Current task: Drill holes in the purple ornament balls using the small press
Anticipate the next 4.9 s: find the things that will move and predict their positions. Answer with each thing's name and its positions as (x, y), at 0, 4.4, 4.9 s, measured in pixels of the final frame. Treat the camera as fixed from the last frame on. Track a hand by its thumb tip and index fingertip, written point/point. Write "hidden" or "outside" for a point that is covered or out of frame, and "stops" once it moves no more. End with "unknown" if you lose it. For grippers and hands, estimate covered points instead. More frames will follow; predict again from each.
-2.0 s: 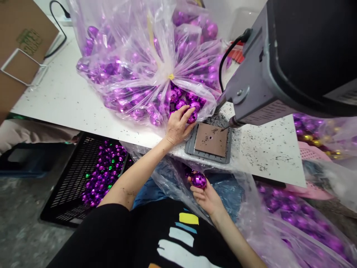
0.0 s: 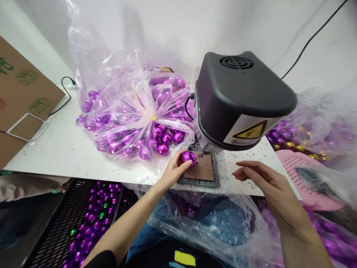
purple ornament ball: (163, 150) (170, 152) (188, 157)
left hand: (192, 160)/(190, 151) (170, 150)/(171, 144) (192, 155)/(189, 151)
right hand: (243, 168)/(237, 164) (269, 93)/(264, 100) (265, 90)/(268, 100)

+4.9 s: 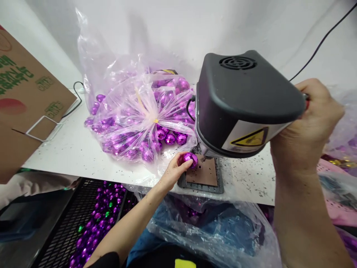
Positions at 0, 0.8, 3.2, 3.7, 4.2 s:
purple ornament ball: (190, 161) (202, 166) (198, 203) hidden hidden
purple ornament ball: (161, 135) (161, 135) (161, 135) (163, 134) (188, 164)
left hand: (193, 158)/(191, 154) (207, 171)/(202, 157) (205, 219)/(204, 184) (166, 138)/(164, 129) (192, 165)/(190, 155)

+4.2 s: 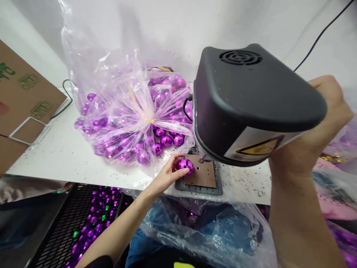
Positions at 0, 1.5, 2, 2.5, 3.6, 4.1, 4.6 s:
press lever with red grip: hidden (325, 131) (288, 195) (281, 194) hidden hidden (312, 97)
purple ornament ball: (186, 167) (201, 167) (202, 168) (202, 167) (196, 187) hidden hidden
left hand: (190, 168)/(188, 156) (207, 172)/(204, 161) (209, 174)/(205, 161) (209, 173)/(205, 160) (204, 193)/(200, 177) (176, 141)/(178, 138) (183, 147)/(180, 139)
right hand: (286, 86)/(277, 101) (291, 112)/(282, 120) (255, 175)/(260, 178) (252, 179)/(254, 176) (282, 88)/(276, 102) (281, 94)/(277, 104) (281, 88)/(277, 104)

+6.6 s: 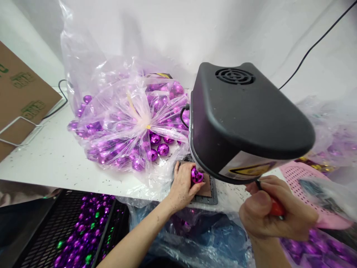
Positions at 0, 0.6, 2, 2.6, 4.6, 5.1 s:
press lever with red grip: (267, 196) (244, 194) (302, 117) (302, 124) (273, 209) (264, 206)
purple ornament ball: (163, 150) (163, 150) (168, 152) (189, 171) (197, 175) (197, 175)
left hand: (201, 181)/(199, 170) (201, 181)/(198, 167) (174, 155)/(172, 145) (192, 176)/(189, 162) (202, 181)/(200, 172) (201, 181)/(199, 168)

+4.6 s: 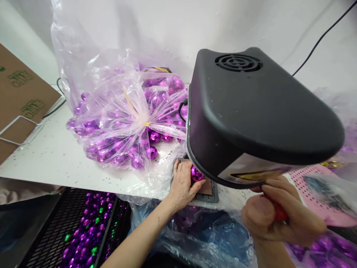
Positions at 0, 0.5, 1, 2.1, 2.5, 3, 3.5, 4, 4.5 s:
press lever with red grip: (278, 211) (268, 208) (309, 199) hidden hidden hidden (316, 118) (325, 138) (286, 208)
purple ornament ball: (152, 153) (152, 153) (152, 153) (163, 156) (173, 169) (183, 173) (193, 172) (197, 174) (197, 173)
left hand: (203, 179)/(201, 170) (202, 179)/(199, 166) (203, 178)/(199, 163) (170, 160)/(164, 146) (173, 168)/(177, 160) (189, 177)/(187, 164) (200, 178)/(195, 164) (202, 177)/(197, 165) (204, 179)/(200, 165)
right hand: (245, 194)/(245, 188) (249, 192)/(249, 186) (278, 178)/(266, 169) (280, 99)/(274, 109) (285, 103)/(275, 111) (288, 97)/(280, 113) (282, 98)/(278, 112) (296, 118)/(284, 123) (251, 179)/(262, 183)

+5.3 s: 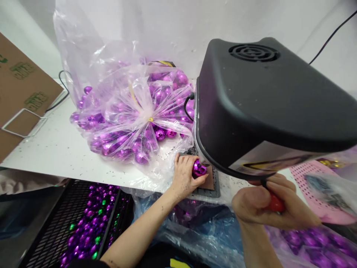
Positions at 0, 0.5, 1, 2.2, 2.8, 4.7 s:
press lever with red grip: (274, 203) (339, 157) (340, 125) hidden (332, 110) (279, 205)
purple ornament ball: (200, 168) (199, 168) (185, 219) hidden hidden hidden
purple ornament ball: (160, 134) (160, 134) (160, 134) (184, 165) (195, 168) (198, 170)
left hand: (206, 174)/(202, 161) (205, 174)/(201, 161) (192, 206)/(192, 179) (182, 161)/(187, 155) (199, 173)/(197, 159) (205, 174)/(203, 164)
right hand: (252, 184)/(255, 185) (302, 141)/(287, 145) (306, 103)/(293, 114) unknown

